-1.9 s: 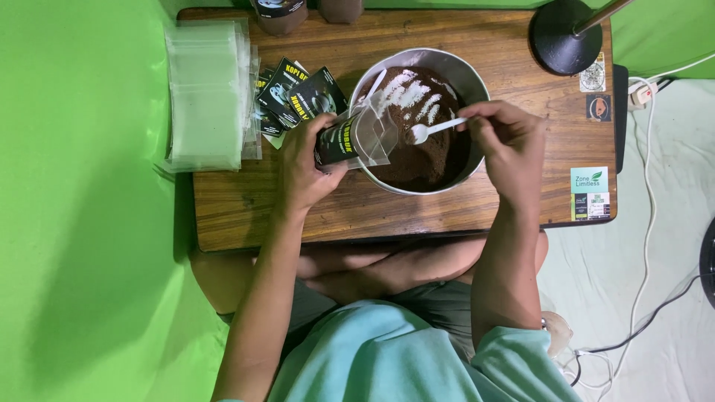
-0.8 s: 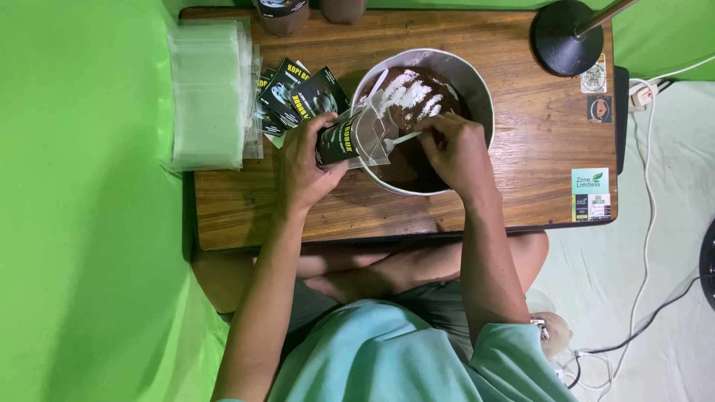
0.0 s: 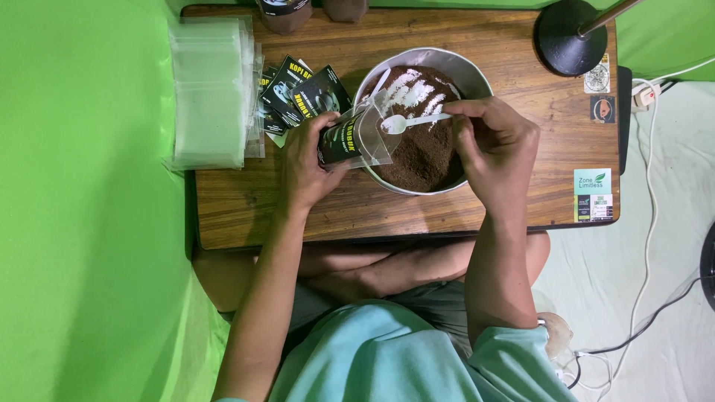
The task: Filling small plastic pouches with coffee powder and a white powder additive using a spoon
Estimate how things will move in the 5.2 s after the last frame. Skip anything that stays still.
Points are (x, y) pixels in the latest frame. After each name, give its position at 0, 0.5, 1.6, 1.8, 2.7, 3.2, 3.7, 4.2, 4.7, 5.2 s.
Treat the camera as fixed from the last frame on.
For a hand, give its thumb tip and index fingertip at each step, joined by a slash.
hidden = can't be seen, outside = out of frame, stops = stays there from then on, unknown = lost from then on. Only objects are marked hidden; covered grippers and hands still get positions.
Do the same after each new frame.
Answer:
clear pouch with black label: (355, 137) (357, 137) (354, 136) (354, 137) (353, 133) (353, 134) (304, 127) (291, 131) (299, 134) (299, 137)
white plastic spoon: (414, 121) (434, 114) (419, 120) (398, 123) (446, 121) (417, 117) (429, 112) (404, 127) stops
left hand: (351, 153)/(335, 116) (348, 151)/(335, 117) (353, 151)/(336, 116) (350, 150)/(336, 116) (347, 148)/(335, 116) (352, 149)/(335, 115) (333, 145)/(315, 108) (288, 147)/(289, 104) (297, 127)/(290, 97) (338, 134)/(281, 94)
right hand: (464, 116)/(448, 111) (482, 110)/(465, 106) (468, 117)/(449, 111) (453, 123)/(430, 121) (486, 117)/(472, 110) (465, 115)/(448, 111) (472, 113)/(455, 111) (437, 135)/(422, 127) stops

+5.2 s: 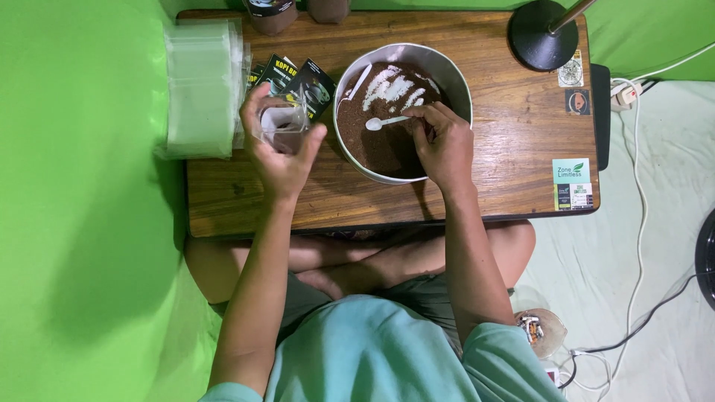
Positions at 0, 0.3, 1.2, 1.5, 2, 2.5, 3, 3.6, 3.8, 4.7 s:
clear pouch with black label: (285, 125) (290, 125) (291, 127) (306, 118) (313, 137) (316, 143) (317, 139) (318, 143) (316, 141) (315, 138)
white plastic spoon: (389, 121) (388, 121) (394, 115) (400, 83) (367, 94) (332, 107) (299, 118) (308, 131) (297, 124) (298, 114)
left hand: (322, 123)/(267, 85) (318, 122)/(266, 84) (323, 137)/(301, 119) (331, 149)/(297, 107) (338, 148)/(315, 113) stops
right hand: (420, 125)/(405, 117) (418, 126)/(405, 118) (427, 118)/(410, 112) (438, 74)/(434, 76) (321, 122)/(305, 129) (340, 89)/(343, 108) (313, 99)/(299, 110) (308, 106)/(306, 120) (318, 98)/(295, 107) (339, 95)/(301, 100)

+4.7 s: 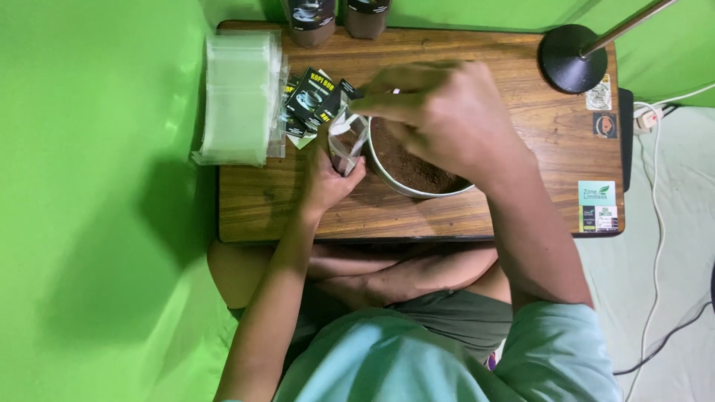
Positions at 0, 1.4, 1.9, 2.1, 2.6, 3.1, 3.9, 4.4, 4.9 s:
clear pouch with black label: (346, 143) (361, 126) stops
white plastic spoon: (350, 121) (440, 123) (411, 108) (436, 97) (428, 136) (455, 94) (427, 141) (463, 97) (424, 96)
left hand: (365, 159)/(348, 121) (379, 160)/(351, 105) (377, 155)/(356, 109) (373, 156)/(353, 111) (376, 157)/(353, 112) (373, 156)/(351, 110) stops
right hand: (392, 104)/(355, 107) (469, 119)/(458, 114) (454, 107)/(441, 97) (481, 94)/(471, 91) (454, 132)/(443, 128) (493, 93)/(492, 83) (449, 135)/(439, 128) (502, 95)/(501, 81) (458, 95)/(455, 90)

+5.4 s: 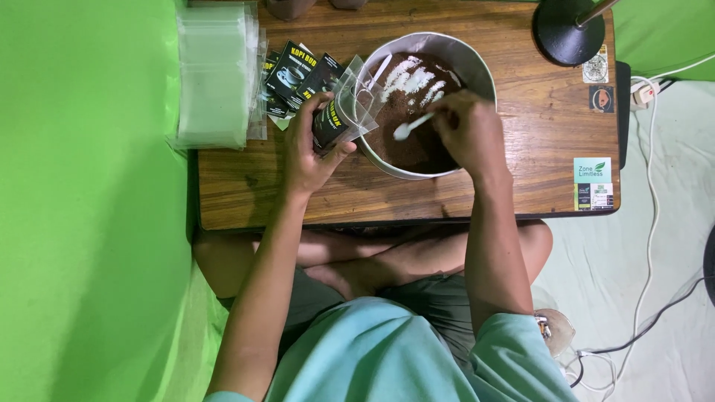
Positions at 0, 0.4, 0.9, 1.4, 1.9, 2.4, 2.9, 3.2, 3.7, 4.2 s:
white plastic spoon: (416, 123) (433, 104) (412, 77) (419, 106) (436, 97) (408, 80) (424, 103) (416, 122) (425, 74) (383, 88)
right hand: (440, 120)/(433, 114) (465, 95)/(457, 88) (451, 72)/(446, 68) (448, 100)/(435, 89) (468, 86)/(460, 78) (448, 75)/(440, 69) (441, 84)/(427, 74) (455, 79)/(446, 69) (462, 71)/(456, 59) (427, 93)/(412, 81)

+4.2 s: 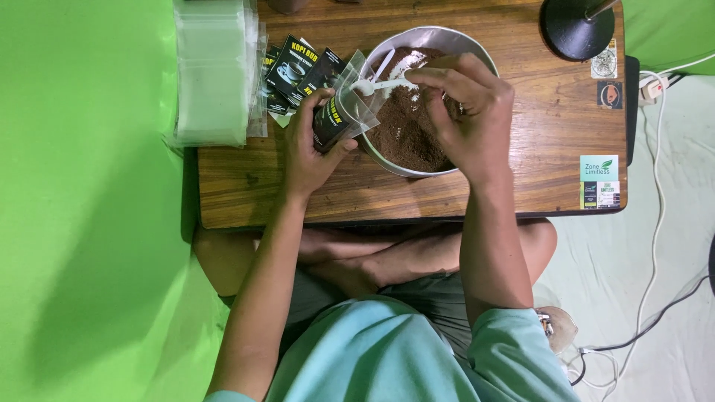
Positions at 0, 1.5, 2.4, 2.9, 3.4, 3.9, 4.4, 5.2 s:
clear pouch with black label: (343, 105) (343, 105) (343, 106) (345, 107) (343, 106) (342, 106) (343, 107) (355, 115)
white plastic spoon: (383, 84) (397, 77) (432, 92) (402, 78) (427, 89) (418, 113) (399, 83) (403, 118)
right hand: (429, 89)/(413, 76) (445, 83)/(426, 67) (465, 81)/(454, 74) (442, 73)/(433, 64) (466, 82)/(449, 75) (450, 100)/(436, 95) (440, 72)/(432, 67) (428, 115)/(416, 113)

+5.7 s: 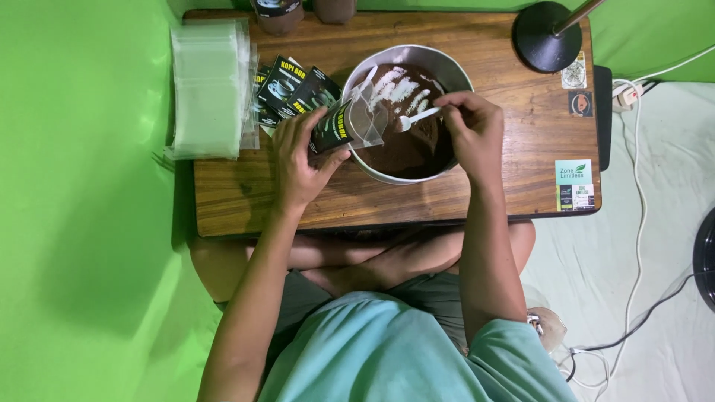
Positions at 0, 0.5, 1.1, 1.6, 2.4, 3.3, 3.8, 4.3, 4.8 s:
white plastic spoon: (419, 116) (442, 99) (412, 109) (397, 134) (400, 110) (401, 126) (411, 98) (415, 96) (397, 126)
right hand: (448, 109)/(435, 104) (476, 98)/(465, 90) (451, 120)/(438, 117) (421, 132)/(411, 128) (441, 109)/(426, 102) (430, 122)/(417, 117) (449, 99)/(436, 92) (460, 97)/(444, 94) (421, 122)/(412, 119)

